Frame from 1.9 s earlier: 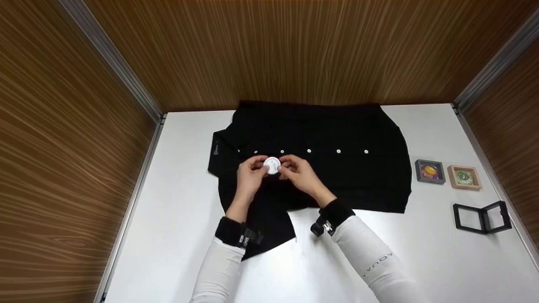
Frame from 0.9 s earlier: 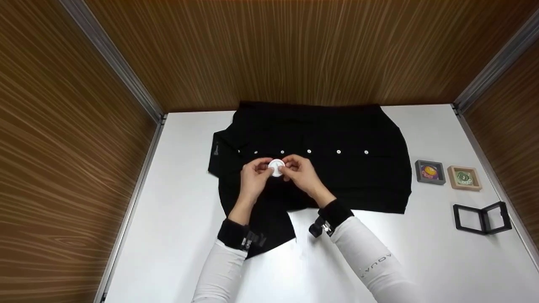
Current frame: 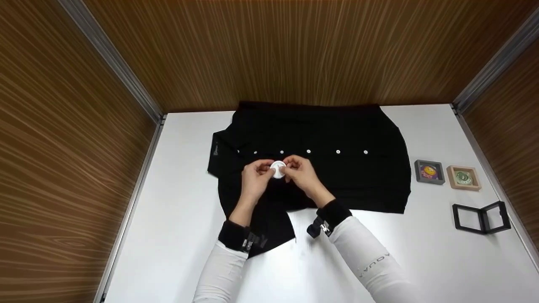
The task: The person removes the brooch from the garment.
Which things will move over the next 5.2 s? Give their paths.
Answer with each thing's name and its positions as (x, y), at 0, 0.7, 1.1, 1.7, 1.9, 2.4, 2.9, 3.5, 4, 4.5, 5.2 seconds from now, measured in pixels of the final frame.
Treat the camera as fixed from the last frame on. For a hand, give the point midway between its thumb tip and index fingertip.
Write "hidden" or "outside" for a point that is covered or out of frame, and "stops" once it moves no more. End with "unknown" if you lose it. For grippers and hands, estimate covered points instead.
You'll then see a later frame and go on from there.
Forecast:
round red, green and white brooch: (278, 169) (278, 169) (280, 169) (286, 171) (289, 174) (294, 176) (317, 175) (366, 180) (403, 189) (454, 207) (472, 216)
left hand: (279, 164) (278, 163) (280, 163) (288, 168) (290, 171) (293, 177) (286, 184) (269, 190) stops
right hand: (286, 166) (286, 166) (287, 165) (295, 168) (294, 171) (302, 171) (325, 172) (374, 179) (412, 188) (460, 204) (481, 216)

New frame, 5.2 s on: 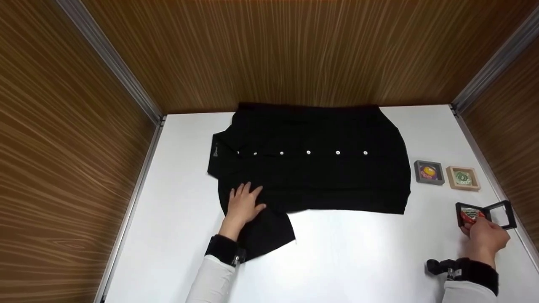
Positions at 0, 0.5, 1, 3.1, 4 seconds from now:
black hinged display case: (486, 216) (488, 216) (488, 217) hidden (469, 202)

